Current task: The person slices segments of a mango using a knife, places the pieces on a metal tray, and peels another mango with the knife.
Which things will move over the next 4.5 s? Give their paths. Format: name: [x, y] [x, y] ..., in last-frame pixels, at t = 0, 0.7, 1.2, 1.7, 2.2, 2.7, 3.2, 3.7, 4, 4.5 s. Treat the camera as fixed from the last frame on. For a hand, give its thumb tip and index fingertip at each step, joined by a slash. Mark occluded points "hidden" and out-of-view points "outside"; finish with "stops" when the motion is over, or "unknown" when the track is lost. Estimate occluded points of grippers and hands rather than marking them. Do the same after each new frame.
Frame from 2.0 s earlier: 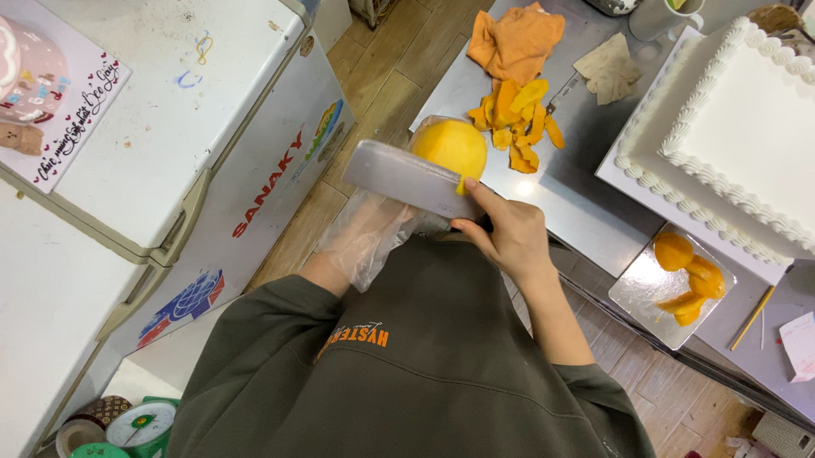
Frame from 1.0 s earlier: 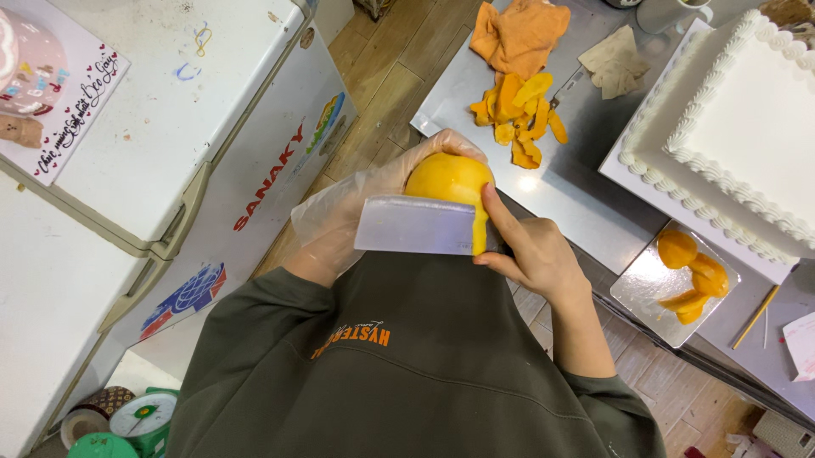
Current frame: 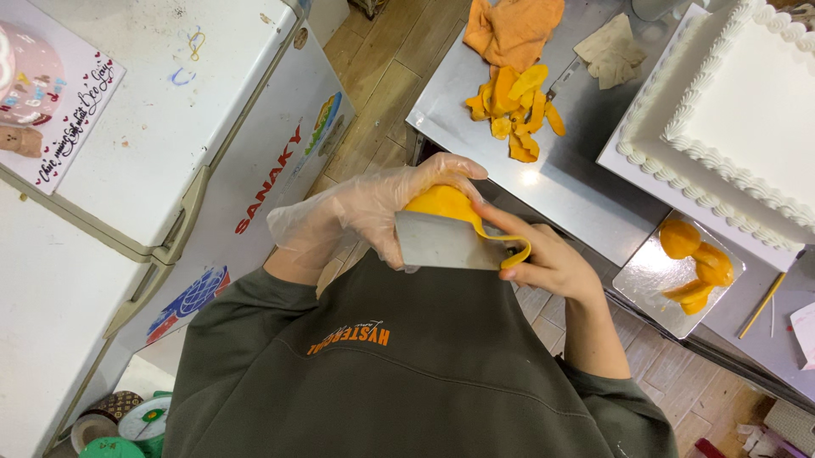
left hand: [408, 269]/[475, 176] [401, 214]/[439, 139] [396, 129]/[431, 114] [412, 160]/[424, 128] [455, 171]/[439, 96] [450, 195]/[444, 99] [458, 196]/[444, 115] [441, 228]/[434, 143] [435, 236]/[455, 165] [434, 246]/[453, 160]
right hand: [500, 278]/[481, 207] [536, 193]/[554, 130] [502, 153]/[545, 92] [451, 216]/[482, 146] [452, 212]/[468, 156] [460, 207]/[483, 146] [465, 222]/[486, 152] [481, 238]/[495, 164] [490, 226]/[497, 173] [515, 217]/[504, 175]

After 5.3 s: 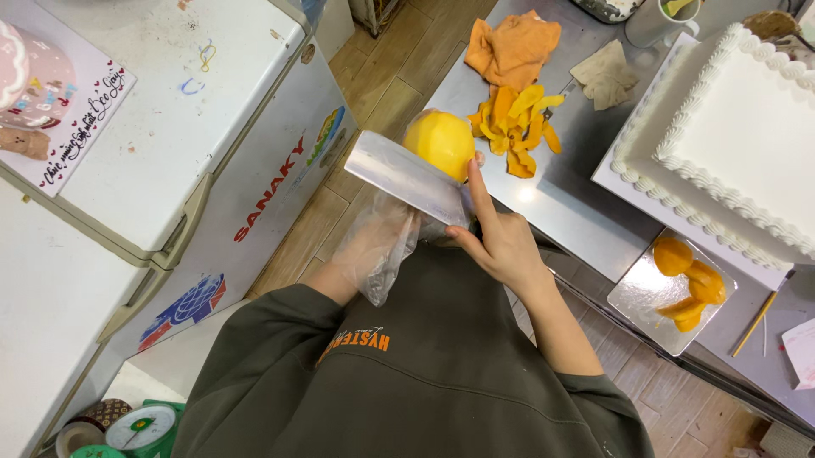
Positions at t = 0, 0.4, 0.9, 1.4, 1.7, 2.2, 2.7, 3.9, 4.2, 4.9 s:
left hand: [406, 193]/[432, 164] [404, 216]/[434, 173] [448, 228]/[458, 126] [422, 247]/[453, 159] [431, 206]/[467, 135] [392, 130]/[423, 120] [419, 132]/[466, 131] [421, 179]/[454, 167] [423, 178]/[456, 159] [451, 208]/[476, 155]
right hand: [448, 232]/[477, 165] [450, 226]/[480, 166] [463, 236]/[499, 171] [489, 244]/[496, 175] [534, 189]/[552, 135] [514, 155]/[548, 118] [439, 226]/[479, 169] [457, 227]/[499, 178] [467, 246]/[504, 181] [473, 272]/[488, 208]

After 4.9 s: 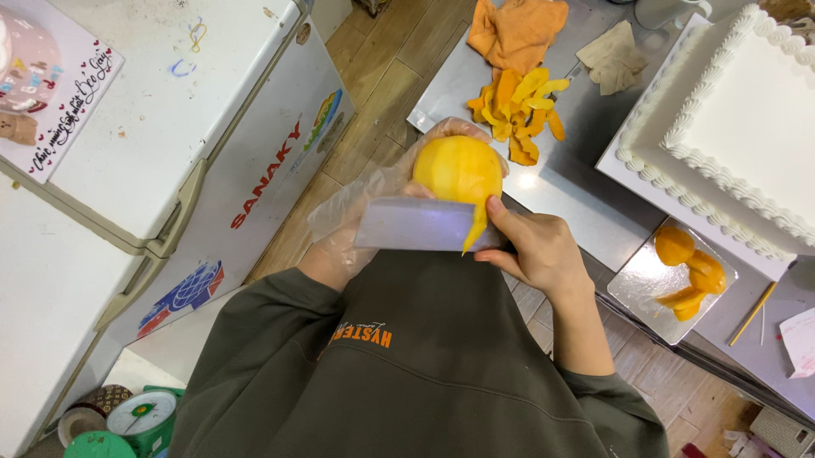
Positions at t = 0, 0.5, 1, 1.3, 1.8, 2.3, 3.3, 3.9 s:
left hand: [453, 199]/[478, 143] [442, 197]/[474, 161] [472, 202]/[471, 124] [477, 222]/[464, 132] [454, 236]/[469, 162] [433, 240]/[471, 158] [459, 179]/[481, 147] [466, 194]/[486, 155]
right hand: [475, 263]/[490, 197] [486, 263]/[499, 200] [470, 235]/[504, 167] [470, 230]/[496, 174] [483, 243]/[498, 180] [502, 233]/[493, 200] [463, 242]/[468, 199] [467, 241]/[474, 192]

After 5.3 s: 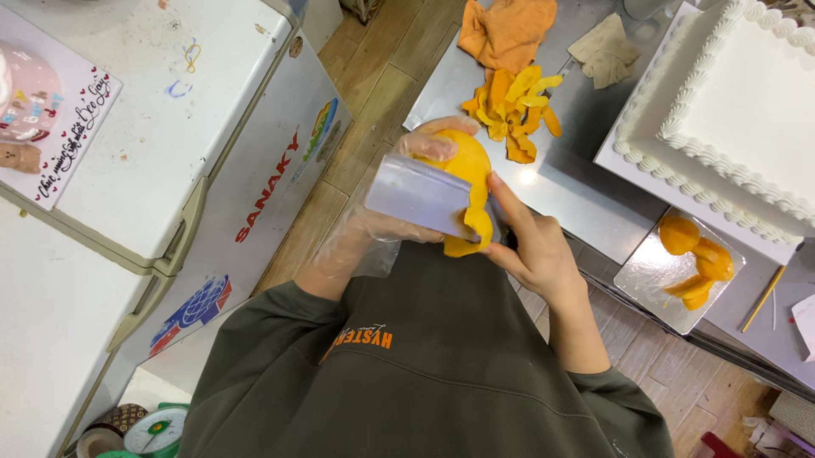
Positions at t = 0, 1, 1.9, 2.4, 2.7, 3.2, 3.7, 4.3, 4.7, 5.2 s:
left hand: [444, 241]/[444, 157] [456, 209]/[468, 146] [445, 222]/[477, 177] [439, 262]/[485, 195] [430, 275]/[487, 204] [420, 274]/[482, 194] [416, 256]/[458, 188] [368, 159]/[425, 125] [410, 168]/[440, 150] [429, 148]/[467, 139]
right hand: [479, 246]/[497, 179] [473, 259]/[488, 196] [489, 264]/[488, 205] [497, 271]/[491, 207] [495, 264]/[492, 212] [497, 265]/[481, 209] [494, 215]/[495, 181] [524, 139]/[564, 76] [477, 247]/[492, 183] [460, 244]/[480, 179]

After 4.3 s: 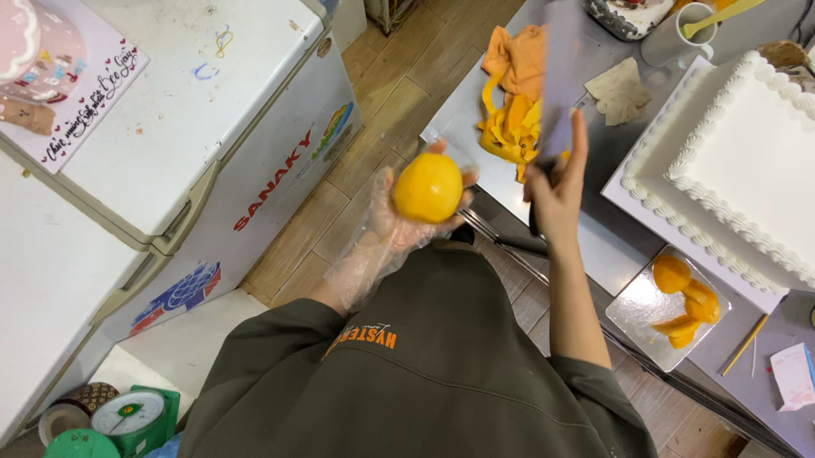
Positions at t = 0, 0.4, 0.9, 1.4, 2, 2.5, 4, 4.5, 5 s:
left hand: [384, 168]/[442, 143] [424, 182]/[453, 169] [445, 165]/[480, 163] [443, 188]/[466, 168] [455, 234]/[493, 184] [439, 210]/[476, 170] [487, 212]/[496, 158] [496, 223]/[493, 149] [496, 232]/[500, 166]
right hand: [532, 170]/[576, 117] [477, 267]/[500, 207] [459, 261]/[488, 202] [477, 270]/[505, 205] [494, 277]/[505, 210] [523, 228]/[517, 180] [502, 228]/[556, 181] [473, 251]/[517, 193] [477, 237]/[506, 199]

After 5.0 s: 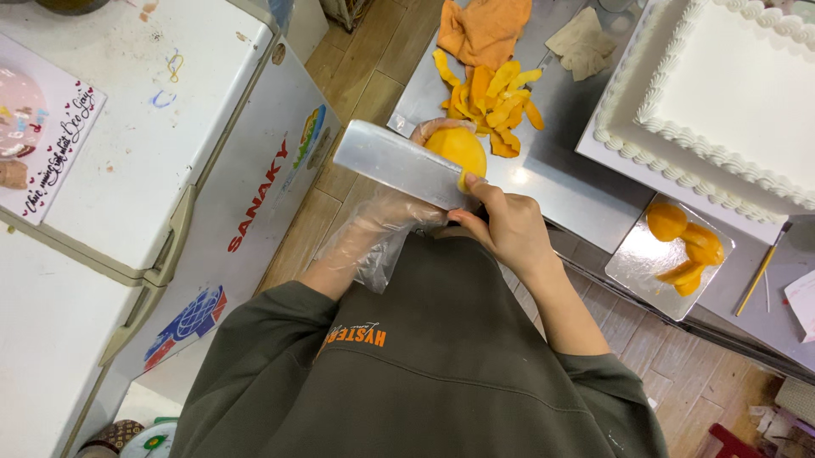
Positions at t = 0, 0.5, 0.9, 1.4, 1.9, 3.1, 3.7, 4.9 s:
left hand: [467, 212]/[458, 144] [462, 217]/[455, 121] [449, 227]/[453, 130] [429, 237]/[443, 149] [423, 252]/[441, 164] [423, 257]/[459, 170] [422, 181]/[422, 117] [430, 173]/[430, 108]
right hand: [452, 220]/[472, 175] [471, 232]/[482, 167] [469, 233]/[480, 177] [469, 246]/[474, 182] [478, 245]/[477, 176] [511, 202]/[498, 160] [476, 206]/[512, 141] [451, 233]/[478, 166]

